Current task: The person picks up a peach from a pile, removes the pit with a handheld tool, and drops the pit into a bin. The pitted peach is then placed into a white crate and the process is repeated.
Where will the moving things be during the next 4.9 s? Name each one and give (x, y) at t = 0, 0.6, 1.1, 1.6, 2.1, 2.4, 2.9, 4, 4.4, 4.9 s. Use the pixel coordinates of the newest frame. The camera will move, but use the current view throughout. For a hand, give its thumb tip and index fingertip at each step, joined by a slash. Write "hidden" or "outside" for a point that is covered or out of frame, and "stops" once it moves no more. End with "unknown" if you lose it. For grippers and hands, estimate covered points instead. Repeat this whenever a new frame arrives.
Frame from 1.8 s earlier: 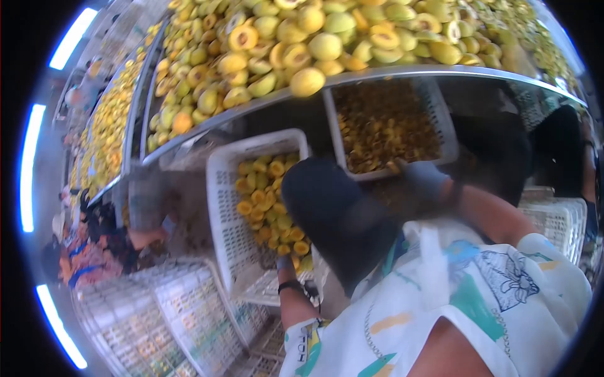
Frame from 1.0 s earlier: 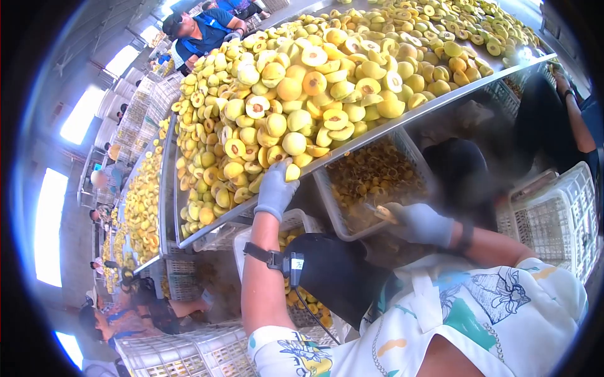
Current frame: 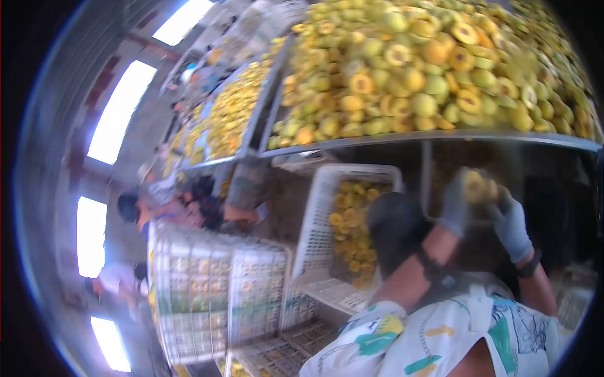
wooden-handled pitting tool: (492, 190) (479, 206) (474, 213) (480, 212) (478, 216) (476, 208) (477, 209) (481, 197) (473, 203) (469, 210)
yellow peach half: (474, 187) (460, 196) (463, 197) (467, 195) (467, 199) (452, 187) (376, 184) hidden hidden hidden
yellow peach half: (424, 105) (424, 105) (424, 105) (424, 105) (424, 105) (424, 105) (424, 105) (461, 185) (460, 191) (461, 193)
left hand: (464, 172)/(475, 173) (455, 174)/(466, 175) (457, 175)/(469, 179) (462, 172)/(474, 180) (465, 176)/(475, 186) (446, 169)/(457, 173) (381, 126)/(369, 118) (467, 174)/(469, 165) (458, 174)/(467, 175) (457, 174)/(467, 176)
right hand: (488, 204)/(489, 188) (480, 222)/(486, 213) (473, 228)/(476, 224) (478, 227)/(476, 232) (477, 229)/(475, 236) (477, 223)/(478, 230) (479, 223)/(481, 217) (482, 214)/(489, 204) (475, 217)/(480, 212) (469, 225)/(466, 215)

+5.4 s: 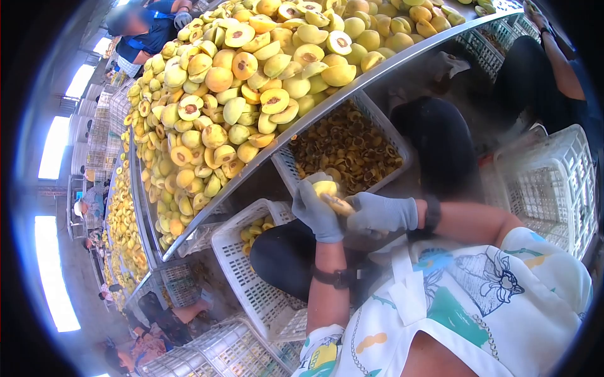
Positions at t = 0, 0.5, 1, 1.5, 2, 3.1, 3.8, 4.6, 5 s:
wooden-handled pitting tool: (339, 205) (342, 206) (345, 210) (358, 166) (330, 163) hidden (342, 158) (363, 194) (362, 195)
yellow peach half: (325, 190) (327, 192) (330, 196) (260, 221) hidden hidden hidden hidden hidden
yellow peach half: hidden hidden hidden hidden hidden hidden (321, 201) (337, 195) (340, 194)
left hand: (302, 181)/(318, 176) (309, 180)/(325, 177) (310, 180)/(327, 181) (247, 211)/(254, 201) (233, 235)/(233, 222) (274, 203)/(281, 195) (328, 195)/(317, 176) (307, 184)/(332, 170) (313, 184)/(335, 171)
right hand: (350, 227)/(345, 225) (351, 224)/(350, 226) (352, 229)/(352, 229) (363, 187)/(361, 187) (335, 172)/(337, 169) (314, 201)/(317, 199) (340, 188)/(336, 172) (377, 210)/(379, 195) (376, 207)/(379, 197)

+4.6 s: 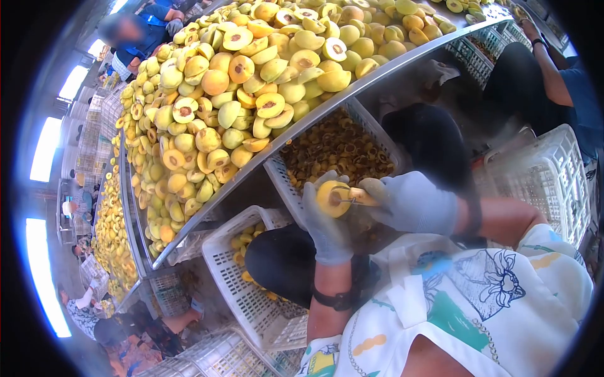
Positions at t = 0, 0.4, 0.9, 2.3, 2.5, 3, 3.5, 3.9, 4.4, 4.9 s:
wooden-handled pitting tool: (360, 196) (359, 198) (353, 206) (344, 208) (339, 213) (343, 210) (346, 208) (339, 163) (346, 193) (335, 199)
yellow peach half: (333, 198) (337, 197) (337, 195) (325, 192) (318, 195) (223, 263) hidden hidden hidden hidden
yellow peach half: (208, 139) (208, 139) (208, 139) (208, 139) (208, 139) (208, 139) (209, 145) (322, 183) (318, 194) (320, 197)
left hand: (304, 187)/(328, 174) (310, 187)/(331, 174) (321, 179)/(332, 175) (301, 179)/(319, 174) (296, 183)/(313, 178) (201, 242)/(195, 241) (224, 161)/(209, 159) (303, 178)/(307, 170) (300, 186)/(311, 174) (300, 187)/(312, 180)
right hand: (374, 211)/(376, 196) (372, 209)/(375, 199) (363, 224)/(364, 212) (354, 223)/(360, 226) (349, 229)/(351, 232) (366, 199)/(366, 193) (359, 222)/(353, 208) (332, 182)/(328, 180) (353, 207)/(344, 187) (350, 211)/(343, 185)

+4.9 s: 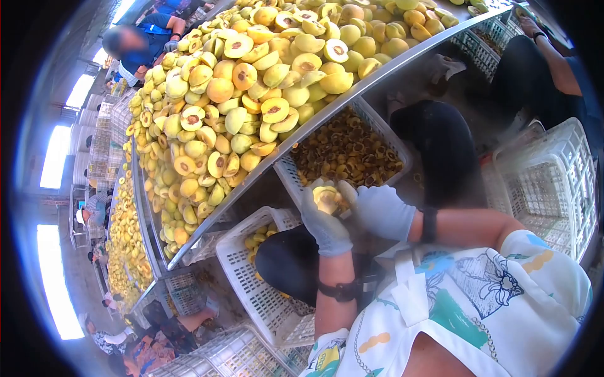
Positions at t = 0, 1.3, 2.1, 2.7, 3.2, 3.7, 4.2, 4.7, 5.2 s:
wooden-handled pitting tool: (342, 201) (342, 205) (347, 206) (340, 181) (347, 195) (344, 202) (347, 207) (352, 204) (355, 205)
yellow peach half: (327, 199) (297, 208) hidden hidden hidden hidden hidden hidden hidden
yellow peach half: (231, 164) (231, 164) (225, 162) (324, 203) (325, 196) (327, 197) (333, 195) (337, 192) (341, 191)
left hand: (306, 190)/(318, 182) (273, 201)/(287, 192) (229, 160)/(227, 170) (305, 185)/(321, 174) (307, 190)/(317, 177) (306, 191)/(318, 181) (314, 185)/(327, 181) (317, 179)/(333, 176) (322, 179)/(336, 178)
right hand: (356, 212)/(349, 187) (348, 221)/(339, 212) (360, 222)/(353, 204) (344, 199)/(338, 179) (360, 205)/(352, 186) (359, 212)/(358, 201) (357, 223)/(352, 213) (363, 223)/(361, 223) (363, 225)/(363, 224)

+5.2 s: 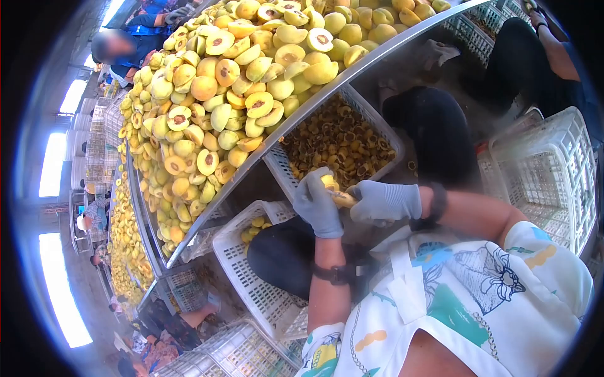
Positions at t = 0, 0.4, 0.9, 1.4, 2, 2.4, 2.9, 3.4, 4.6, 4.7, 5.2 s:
wooden-handled pitting tool: (343, 199) (343, 197) (345, 174) (348, 183) (334, 163) (334, 156) (334, 187) (337, 182) (338, 193) stops
yellow peach half: (328, 184) (331, 183) (302, 196) (233, 243) hidden hidden hidden hidden hidden hidden hidden
yellow peach half: (207, 161) (207, 161) (207, 161) (207, 161) (242, 169) (323, 180) (319, 180) (316, 185) (327, 182) stops
left hand: (308, 173)/(323, 170) (311, 171)/(327, 171) (282, 189)/(291, 183) (200, 201)/(188, 199) (237, 169)/(229, 161) (302, 171)/(318, 153) (297, 172)/(314, 162) (294, 176)/(309, 164) (309, 170)/(322, 167) stops
right hand: (351, 219)/(352, 218) (352, 217)/(353, 218) (349, 191)/(348, 192) (360, 195)/(360, 185) (338, 188)/(335, 172) (328, 176)/(325, 165) (339, 205)/(334, 188) (349, 191)/(350, 182) (343, 212)/(343, 199) (342, 212)/(341, 200) (345, 213)/(345, 209)

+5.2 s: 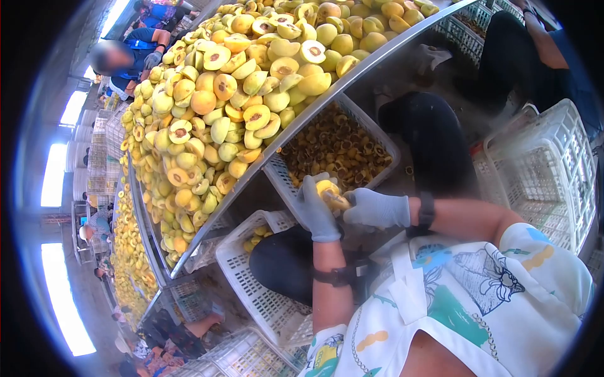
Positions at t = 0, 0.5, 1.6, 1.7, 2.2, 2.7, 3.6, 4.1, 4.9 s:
wooden-handled pitting tool: (337, 202) (343, 204) (364, 164) (380, 172) (471, 95) (321, 146) (317, 161) (297, 131) (318, 100)
yellow peach half: (327, 190) (332, 190) (274, 216) (246, 244) hidden hidden hidden hidden hidden
yellow peach half: hidden hidden hidden hidden hidden hidden (226, 177) (267, 163) (280, 175)
left hand: (306, 177)/(320, 174) (307, 176)/(324, 176) (260, 210)/(261, 203) (227, 241)/(233, 227) (208, 271)/(206, 265) (151, 122)/(137, 120) (209, 178)/(211, 172) (249, 168)/(258, 149) (260, 179)/(266, 157)
right hand: (342, 219)/(342, 216) (349, 219)/(345, 222) (367, 184)/(369, 184) (380, 181)/(382, 176) (470, 119)/(455, 96) (340, 169)/(327, 147) (330, 178)/(322, 164) (291, 142)/(287, 134) (313, 121)/(312, 100)

